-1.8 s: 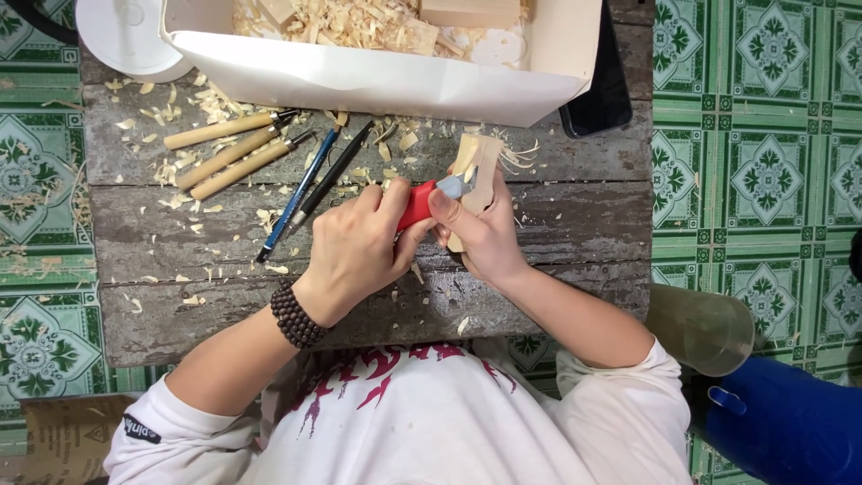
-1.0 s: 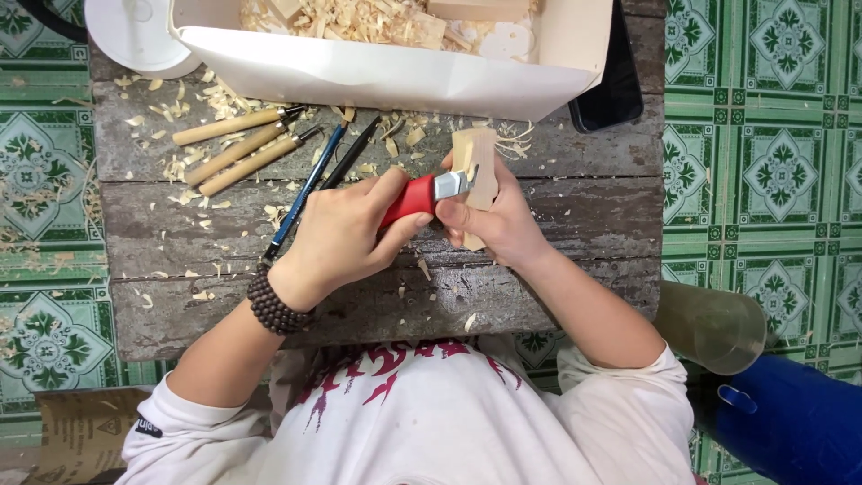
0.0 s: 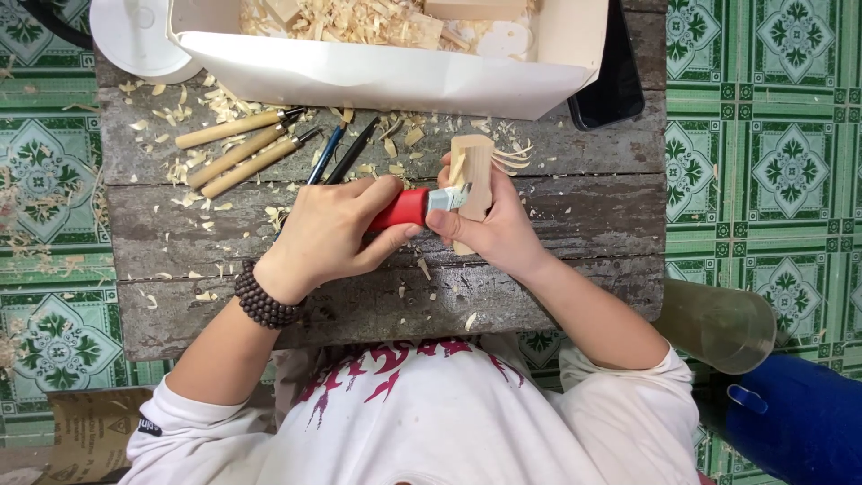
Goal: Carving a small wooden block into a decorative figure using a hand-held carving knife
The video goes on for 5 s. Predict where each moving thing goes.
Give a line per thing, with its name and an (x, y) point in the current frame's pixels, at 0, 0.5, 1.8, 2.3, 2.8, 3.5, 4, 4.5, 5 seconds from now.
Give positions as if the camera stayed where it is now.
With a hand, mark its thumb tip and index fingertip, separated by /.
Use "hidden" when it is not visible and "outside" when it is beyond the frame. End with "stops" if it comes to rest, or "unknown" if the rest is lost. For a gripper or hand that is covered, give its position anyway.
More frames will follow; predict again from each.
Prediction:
red-handled utility knife: (408, 207) (414, 206) (415, 197) (417, 193) (415, 191) (407, 197) (412, 203) stops
left hand: (413, 228)/(398, 196) (417, 222)/(403, 189) (421, 219)/(405, 184) (425, 211)/(408, 180) (425, 211)/(406, 181) (412, 217)/(394, 189) (417, 223)/(400, 198) (414, 226)/(400, 201) (417, 219)/(398, 194)
right hand: (429, 215)/(442, 163) (434, 208)/(440, 162) (436, 189)/(447, 174) (439, 177)/(451, 179) (438, 174)/(446, 189) (430, 209)/(450, 178) (425, 215)/(454, 158) (424, 217)/(455, 156) (429, 204)/(452, 162)

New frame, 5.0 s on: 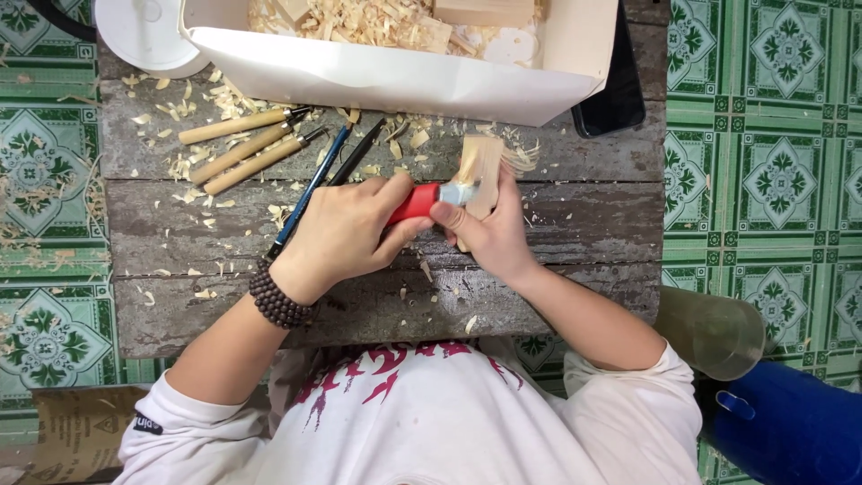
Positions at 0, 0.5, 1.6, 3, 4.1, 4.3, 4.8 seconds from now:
red-handled utility knife: (422, 201) (425, 196) (416, 194) (422, 190) (424, 195) (425, 190) (378, 193)
partly carved wooden block with curled shavings: (478, 187) (479, 189) (479, 180) (480, 184) (481, 179) (485, 184) (492, 168)
left hand: (423, 219)/(405, 195) (427, 213)/(407, 188) (422, 216)/(407, 191) (430, 208)/(405, 186) (427, 214)/(404, 195) (431, 210)/(408, 191) (394, 204)/(370, 182)
right hand: (435, 205)/(459, 164) (444, 187)/(463, 167) (437, 206)/(451, 150) (444, 178)/(464, 161) (439, 194)/(470, 150) (444, 181)/(468, 159) (463, 171)/(486, 141)

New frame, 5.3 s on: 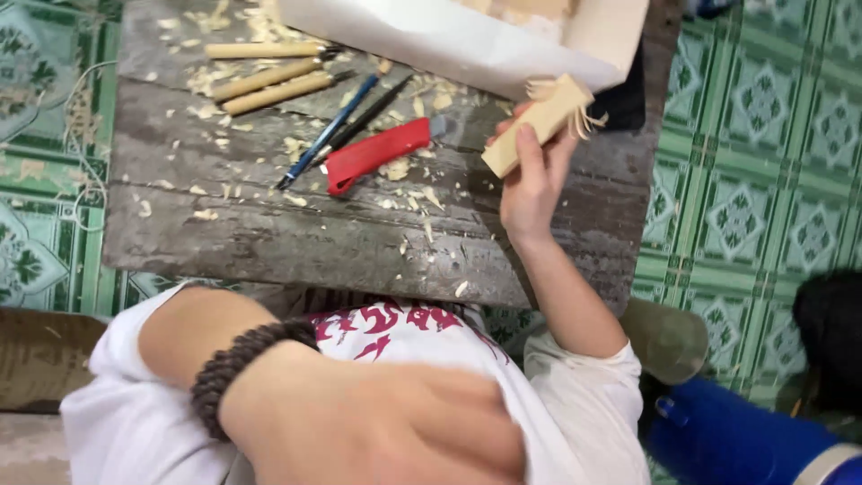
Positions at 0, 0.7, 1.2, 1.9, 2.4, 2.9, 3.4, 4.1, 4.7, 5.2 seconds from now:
partly carved wooden block with curled shavings: (537, 127) (525, 137) (525, 140) (529, 140) (522, 143) (519, 140) (515, 147) (431, 219) (414, 230) (422, 222)
left hand: (430, 480)/(420, 472) outside outside outside (533, 457)/outside unknown
right hand: (525, 124)/(554, 100) (512, 137)/(543, 103) (513, 138)/(541, 108) (521, 134)/(545, 108) (511, 141)/(532, 107) (508, 137)/(536, 106) (512, 143)/(529, 104) (423, 235)/(434, 181) (406, 242)/(405, 181) (422, 230)/(422, 175)

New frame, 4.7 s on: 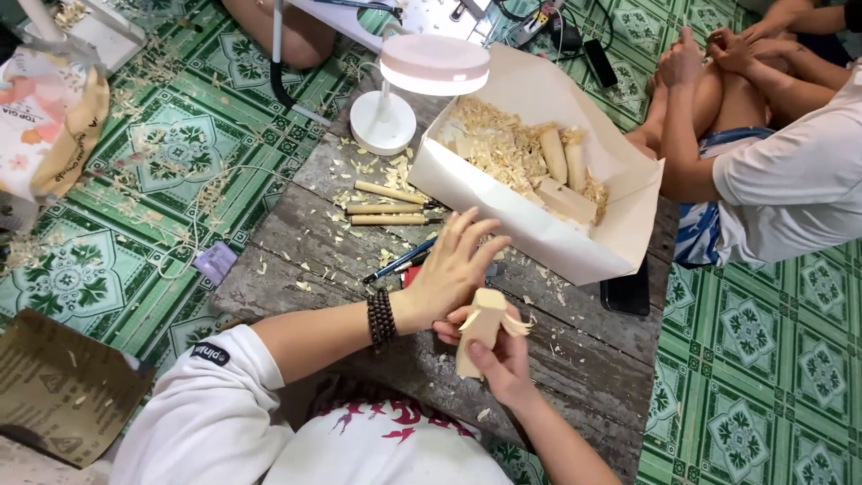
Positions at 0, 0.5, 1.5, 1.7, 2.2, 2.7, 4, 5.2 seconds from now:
partly carved wooden block with curled shavings: (480, 333) (482, 329) (491, 327) (473, 333) (489, 327) (502, 320) (515, 300) (517, 295)
left hand: (478, 269)/(502, 235) (474, 271)/(503, 235) (477, 269)/(501, 238) (475, 269)/(500, 240) (478, 276)/(500, 242) (486, 280)/(504, 247) (511, 289)/(507, 275) (498, 285)/(496, 290)
right hand: (473, 340)/(481, 294) (481, 336)/(489, 294) (487, 337)/(496, 297) (471, 341)/(479, 297) (486, 333)/(489, 293) (494, 329)/(506, 285) (509, 307)/(523, 276) (503, 311)/(520, 273)

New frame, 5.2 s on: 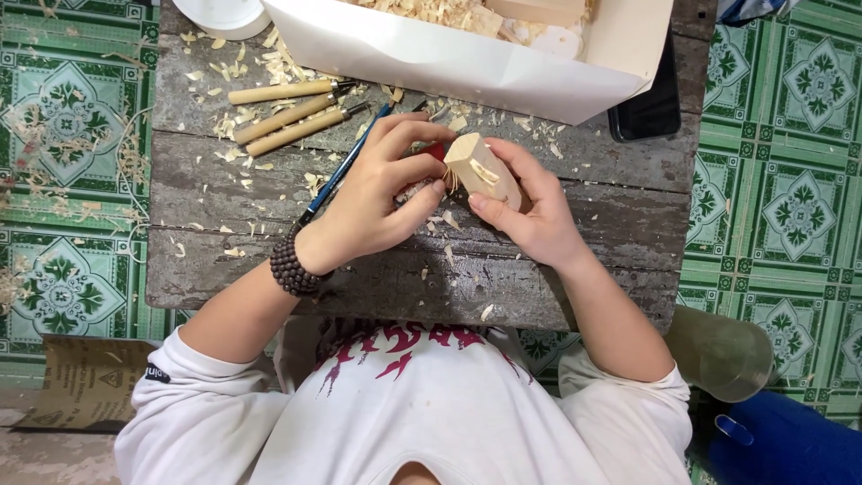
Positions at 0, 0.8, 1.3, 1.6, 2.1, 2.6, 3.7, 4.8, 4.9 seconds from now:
partly carved wooden block with curled shavings: (483, 174) (493, 166) (501, 162) (497, 166) (494, 170) (497, 175) (499, 174) (486, 180) (488, 181)
left hand: (442, 181)/(444, 185) (445, 160)/(447, 147) (452, 167)/(450, 168) (447, 161)/(451, 166) (446, 156)/(446, 164) (448, 167)/(449, 171) (439, 172)/(440, 171) (443, 171)/(441, 181) (442, 171)/(439, 181)
right hand: (470, 201)/(481, 142) (480, 191)/(494, 135) (487, 186)/(508, 129) (484, 190)/(503, 135) (484, 194)/(496, 142) (490, 188)/(497, 138) (488, 191)/(503, 138) (471, 202)/(493, 142) (471, 200)/(493, 142)

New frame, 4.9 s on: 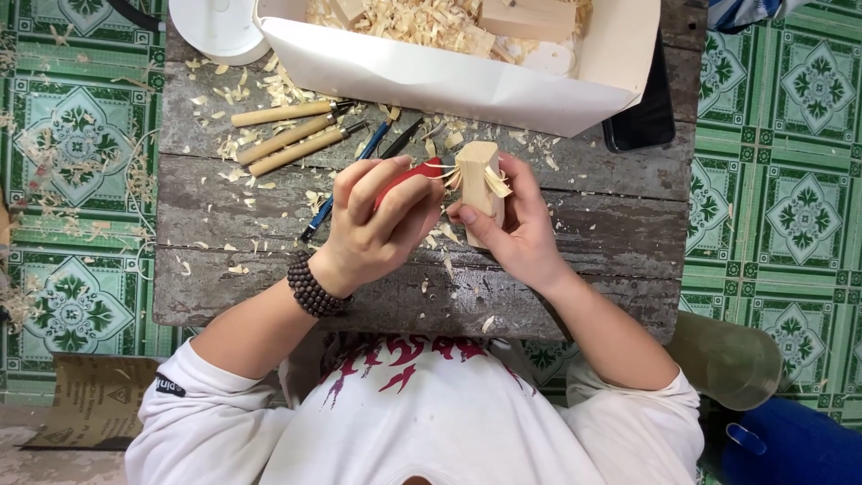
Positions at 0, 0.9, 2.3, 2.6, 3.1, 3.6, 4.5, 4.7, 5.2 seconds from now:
red-handled utility knife: (405, 186) (405, 186) (405, 186) (405, 186) (405, 186) (405, 186) (433, 160) (446, 159) (438, 175)
partly carved wooden block with curled shavings: (482, 191) (475, 190) (479, 203) (502, 195) (512, 183) (506, 176) (518, 169) (509, 171) (528, 162)
left hand: (435, 183)/(432, 194) (438, 181)/(439, 191) (447, 191)/(451, 181) (436, 178)/(439, 175) (396, 152)/(382, 145) (384, 138)/(367, 139) (435, 174)/(418, 133) (442, 170)/(432, 139) (444, 187)/(442, 136)
right hand: (466, 211)/(485, 153) (449, 230)/(484, 159) (474, 223)/(475, 171) (507, 213)/(492, 164) (497, 209)/(500, 150) (494, 193)/(498, 135) (510, 176)/(514, 141) (498, 182)/(505, 144) (520, 169)/(520, 123)

